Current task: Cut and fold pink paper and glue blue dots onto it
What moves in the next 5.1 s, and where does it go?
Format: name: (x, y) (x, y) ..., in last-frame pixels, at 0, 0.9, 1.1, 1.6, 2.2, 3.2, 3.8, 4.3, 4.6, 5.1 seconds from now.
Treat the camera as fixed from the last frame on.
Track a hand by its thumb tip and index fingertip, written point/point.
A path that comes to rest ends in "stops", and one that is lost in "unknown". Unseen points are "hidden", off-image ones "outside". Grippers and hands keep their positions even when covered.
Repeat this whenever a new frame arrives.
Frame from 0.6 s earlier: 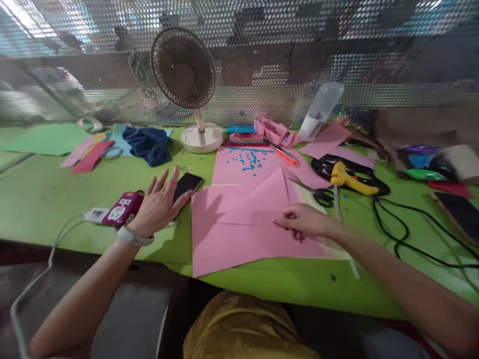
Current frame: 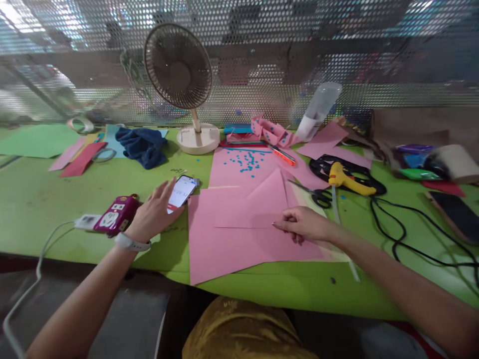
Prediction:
orange utility knife: (284, 156) (284, 156) (283, 144) (317, 183) (316, 201) (320, 203) (323, 219) (321, 231) (318, 232) (307, 224)
folded pink paper sheet: (259, 208) (259, 208) (259, 208) (259, 208) (259, 208) (259, 208) (259, 208) (263, 204) (266, 201) (259, 195)
left hand: (183, 205)/(174, 178) (256, 230)/(261, 200) (272, 256)/(281, 222) (270, 254)/(279, 221) (265, 247)/(271, 214) (265, 247)/(272, 216) (266, 250)/(273, 218) unknown
right hand: (271, 224)/(285, 230) (279, 155)/(280, 148) (282, 153)/(284, 149) (320, 193)/(313, 183) (318, 208)/(314, 196) (323, 212)/(320, 200) (325, 225)/(319, 212) (322, 237)/(313, 222) (319, 239)/(310, 223) (307, 230)/(300, 216)

